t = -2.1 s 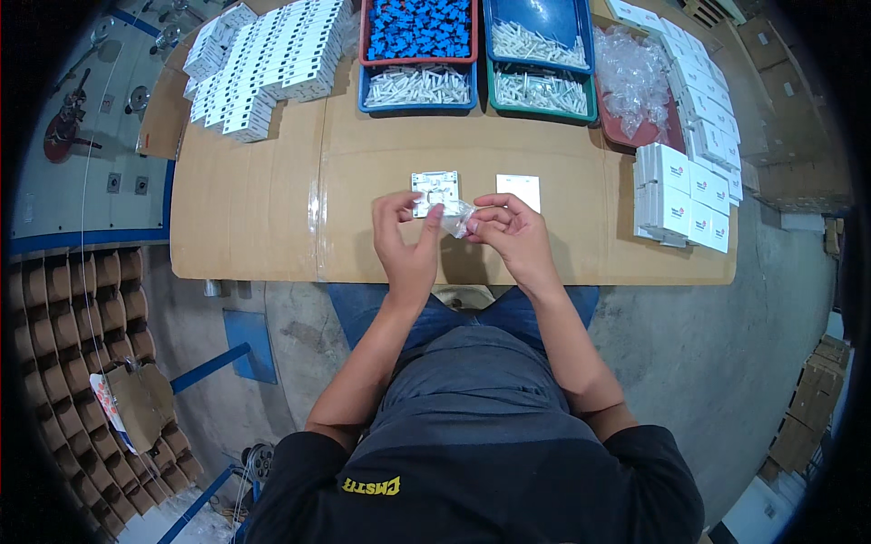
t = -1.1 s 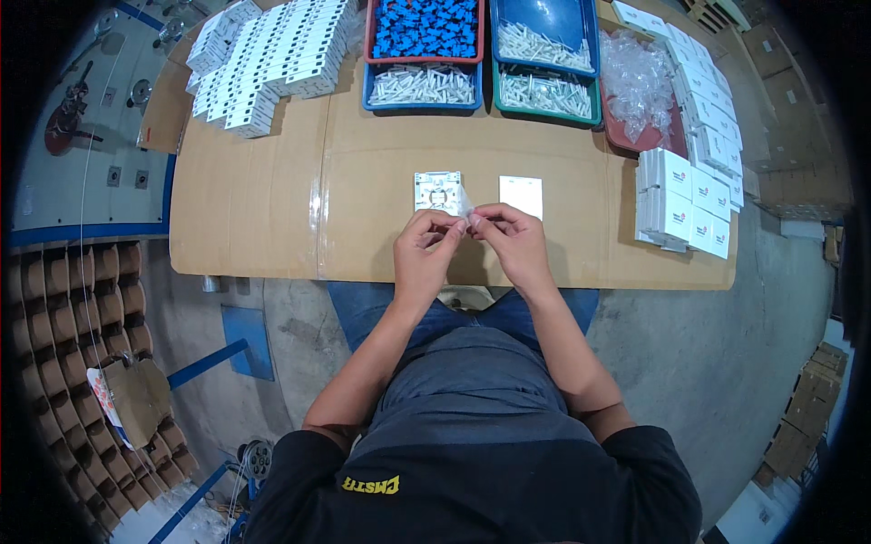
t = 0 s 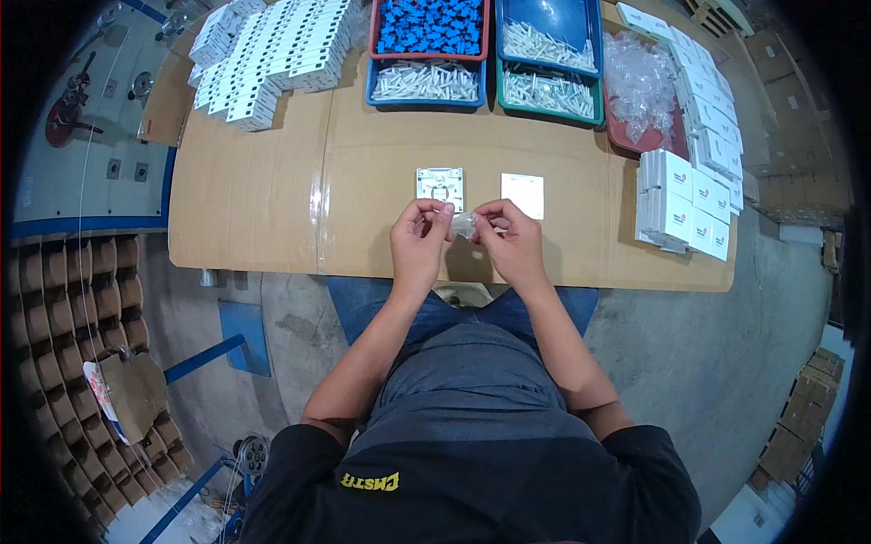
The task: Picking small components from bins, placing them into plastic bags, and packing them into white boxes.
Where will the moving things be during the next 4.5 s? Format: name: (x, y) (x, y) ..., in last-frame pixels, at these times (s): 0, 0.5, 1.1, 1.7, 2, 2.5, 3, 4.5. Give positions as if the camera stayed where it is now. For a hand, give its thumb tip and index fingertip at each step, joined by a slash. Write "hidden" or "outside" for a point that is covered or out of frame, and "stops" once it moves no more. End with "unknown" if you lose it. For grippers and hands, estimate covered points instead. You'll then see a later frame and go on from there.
small clear plastic bag: (463, 224) (462, 232) (455, 229) (430, 230) (444, 237) (437, 237) (438, 226) (423, 243)
white plastic wall plug: hidden hidden hidden hidden hidden hidden (545, 123) (424, 257)
left hand: (449, 208)/(445, 207) (472, 248)/(469, 210) (463, 237)/(467, 211) (444, 225)/(447, 215) (451, 238)/(454, 223) (454, 244)/(450, 216) (460, 228)/(447, 196) (405, 222)/(439, 219)
right hand: (478, 216)/(476, 214) (474, 221)/(474, 217) (468, 237)/(458, 232) (534, 146)/(531, 143) (554, 99)/(552, 94) (552, 92)/(551, 88) (543, 124)/(541, 118) (443, 89)/(438, 86)

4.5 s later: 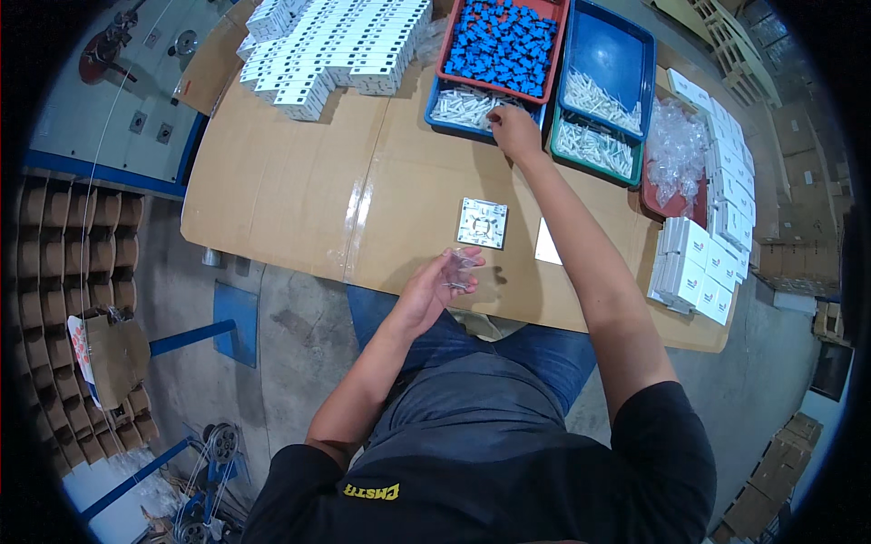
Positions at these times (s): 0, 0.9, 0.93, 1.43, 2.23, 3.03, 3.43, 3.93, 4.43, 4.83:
small clear plastic bag: (459, 272) (474, 242) (474, 243) (476, 246) (485, 265) (491, 276) (488, 271) (466, 243) (489, 237) (492, 243)
white plastic wall plug: (457, 286) (468, 259) (468, 260) (466, 258) hidden hidden hidden hidden hidden hidden
white plastic wall plug: hidden hidden hidden hidden hidden hidden hidden (622, 109) (564, 171) (500, 228)
left hand: (445, 249)/(477, 251) (455, 227)/(481, 223) (457, 229)/(482, 225) (457, 233)/(482, 230) (474, 239)/(499, 247) (501, 284)/(511, 270) (488, 262)/(507, 268) (445, 225)/(480, 221) (465, 223)/(505, 217) (473, 227)/(506, 224)
right hand: (495, 122)/(490, 118) (499, 216)/(493, 208) (500, 219)/(495, 213) (491, 221)/(483, 222) (497, 264)/(501, 258) (534, 190)/(530, 187) (618, 120)/(618, 119) (618, 118)/(620, 117) (568, 172)/(565, 167) (514, 225)/(515, 217)

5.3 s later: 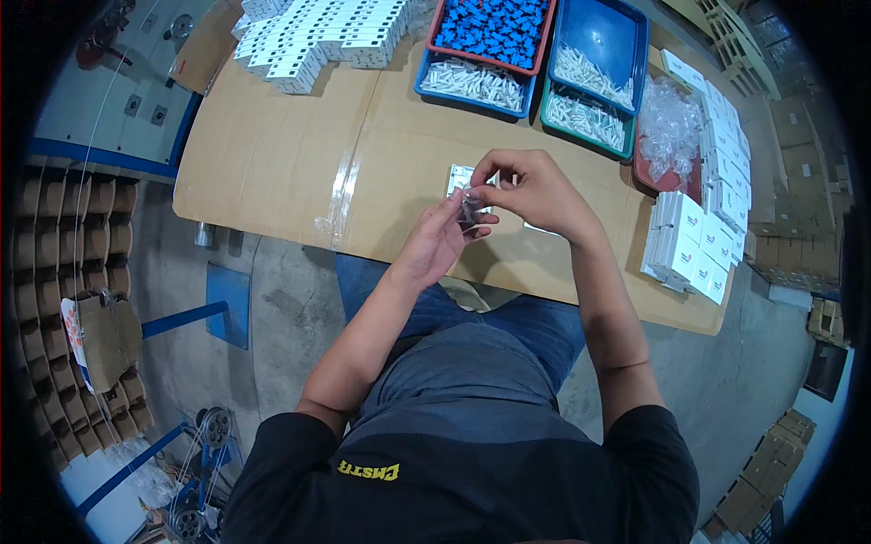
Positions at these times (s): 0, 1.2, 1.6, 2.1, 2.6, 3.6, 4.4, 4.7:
small clear plastic bag: (471, 208) (471, 206) (466, 226) (464, 212) (479, 210) (478, 224) (463, 218) (443, 202)
white plastic wall plug: hidden hidden hidden (591, 123) (481, 198) hidden hidden hidden
left hand: (454, 191)/(484, 192) (459, 197)/(482, 194) (459, 211)/(476, 203) (446, 193)/(475, 190) (464, 192)/(491, 191) (465, 203)/(494, 217) (444, 205)/(477, 210) (424, 191)/(462, 191)
right hand: (483, 197)/(480, 188) (506, 168)/(495, 168) (592, 133)/(593, 131) (585, 124)/(587, 121) (493, 195)/(492, 191) (499, 219)/(495, 212) (512, 96)/(515, 94) (521, 95)/(518, 91)

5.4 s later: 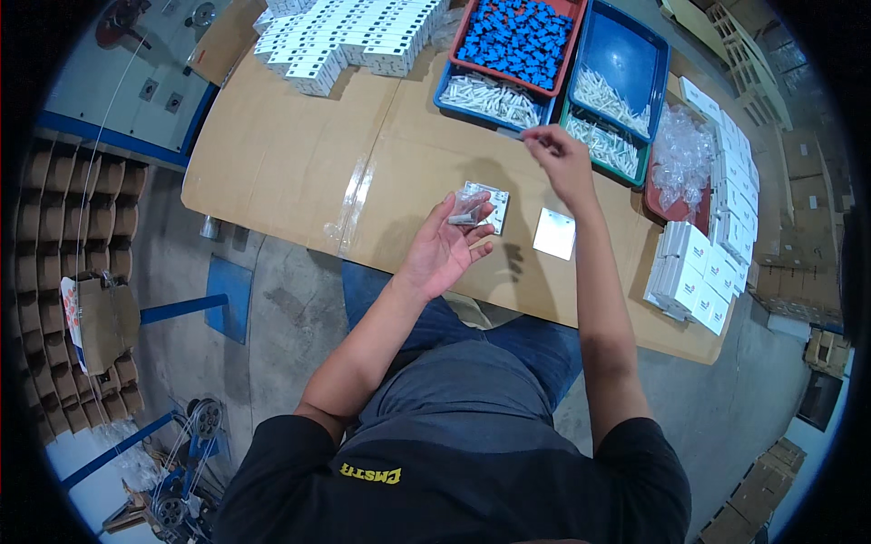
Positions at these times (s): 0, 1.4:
small clear plastic bag: (468, 209) (487, 229)
white plastic wall plug: (509, 133) (503, 200)
left hand: (445, 195)/(484, 195) (484, 215)/(497, 218)
right hand: (530, 142)/(528, 135) (505, 200)/(505, 196)

